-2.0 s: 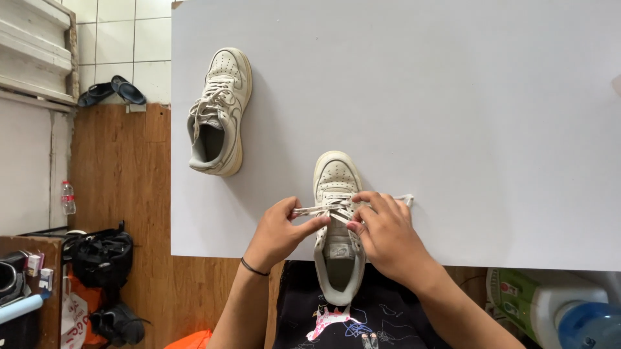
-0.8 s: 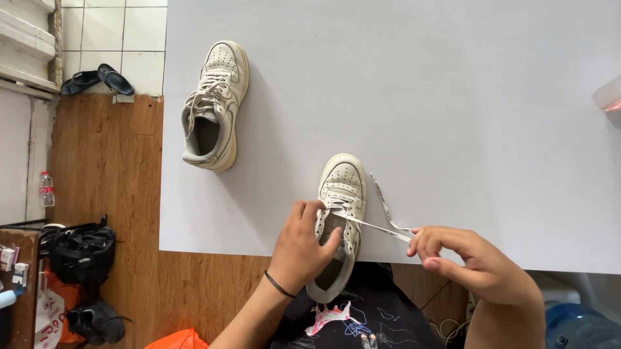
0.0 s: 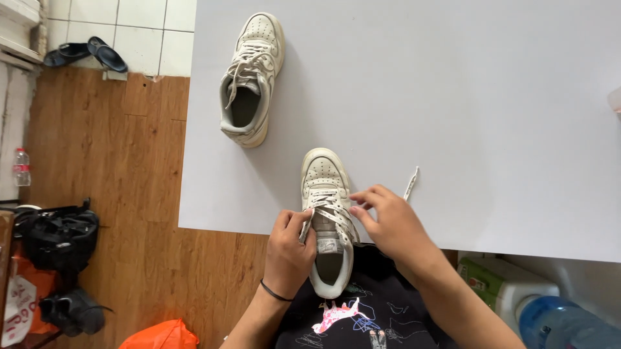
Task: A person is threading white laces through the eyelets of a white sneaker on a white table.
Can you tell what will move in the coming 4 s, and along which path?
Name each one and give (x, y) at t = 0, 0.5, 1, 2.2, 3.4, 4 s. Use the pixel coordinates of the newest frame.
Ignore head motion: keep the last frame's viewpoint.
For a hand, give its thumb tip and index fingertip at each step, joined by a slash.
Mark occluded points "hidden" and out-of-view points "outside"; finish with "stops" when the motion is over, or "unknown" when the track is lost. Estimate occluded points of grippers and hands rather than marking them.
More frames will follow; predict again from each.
white sneaker: (327, 221) (322, 223) (312, 228) (317, 224) (321, 222) (325, 222)
white shoelace: (329, 207) (325, 207) (341, 216) (337, 201) stops
left hand: (307, 226)/(311, 213) (302, 226)/(305, 212) (342, 212)/(339, 213) (305, 179)/(298, 156) (327, 211)/(325, 209) (331, 209)/(329, 209)
right hand: (352, 208)/(349, 201) (342, 210)/(348, 212) (372, 256)/(376, 272) (520, 332)/(496, 327) (332, 202)/(338, 195) (331, 212)/(336, 204)

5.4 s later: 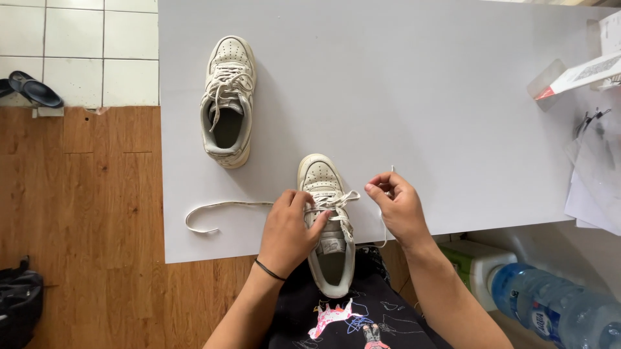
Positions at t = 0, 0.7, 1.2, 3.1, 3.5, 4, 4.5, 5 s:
white shoelace: (329, 203) (327, 202) (332, 204) (315, 204) (320, 202) (316, 195) stops
left hand: (329, 214)/(312, 205) (326, 212)/(308, 215) (327, 212)/(308, 217) unknown
right hand: (367, 186)/(371, 184) (342, 201)/(340, 194) (349, 206)/(350, 203) (334, 217)/(348, 226) (343, 201)/(351, 199) (318, 219)/(318, 215) stops

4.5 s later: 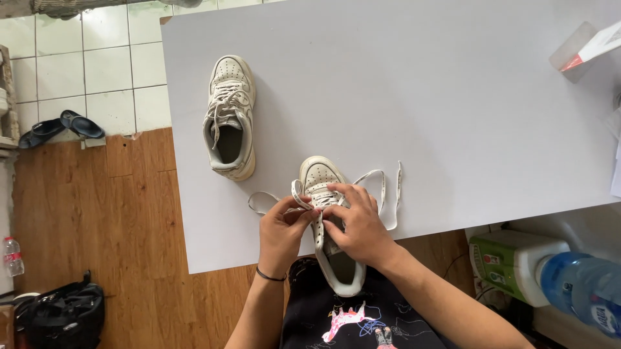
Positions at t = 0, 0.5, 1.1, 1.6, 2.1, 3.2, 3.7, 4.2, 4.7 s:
white shoelace: (322, 201) (323, 200) (323, 200) (332, 210) (334, 204) (341, 211) (339, 205) (330, 207) (345, 216)
left hand: (320, 212)/(311, 197) (315, 212)/(306, 202) (324, 222)/(316, 212) (313, 221)/(311, 218) (312, 209)/(307, 210) (316, 226)/(316, 219) (322, 231)/(323, 217) (322, 238)/(320, 229) (317, 241)/(317, 216)
right hand: (323, 222)/(324, 217) (322, 221)/(323, 216) (321, 220)/(324, 217) (480, 262)/(481, 272) (380, 249)/(394, 237) (403, 258)/(407, 265) (366, 194)/(356, 188) (354, 204)/(338, 190) (388, 222)/(386, 220)

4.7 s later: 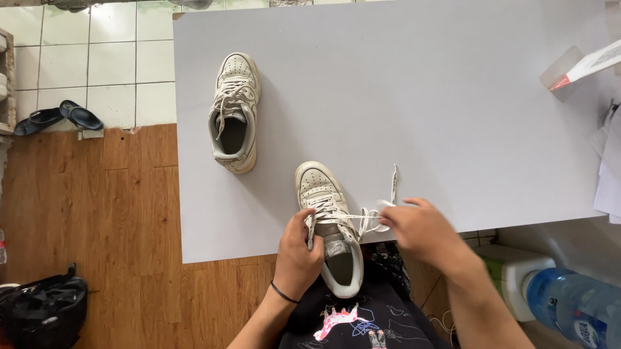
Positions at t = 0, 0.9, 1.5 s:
white shoelace: (343, 214) (341, 203) (344, 201)
left hand: (314, 237)/(315, 213) (314, 173)/(320, 175) (319, 194)/(308, 170)
right hand: (384, 221)/(382, 220) (559, 344)/outside (444, 223)/(428, 222)

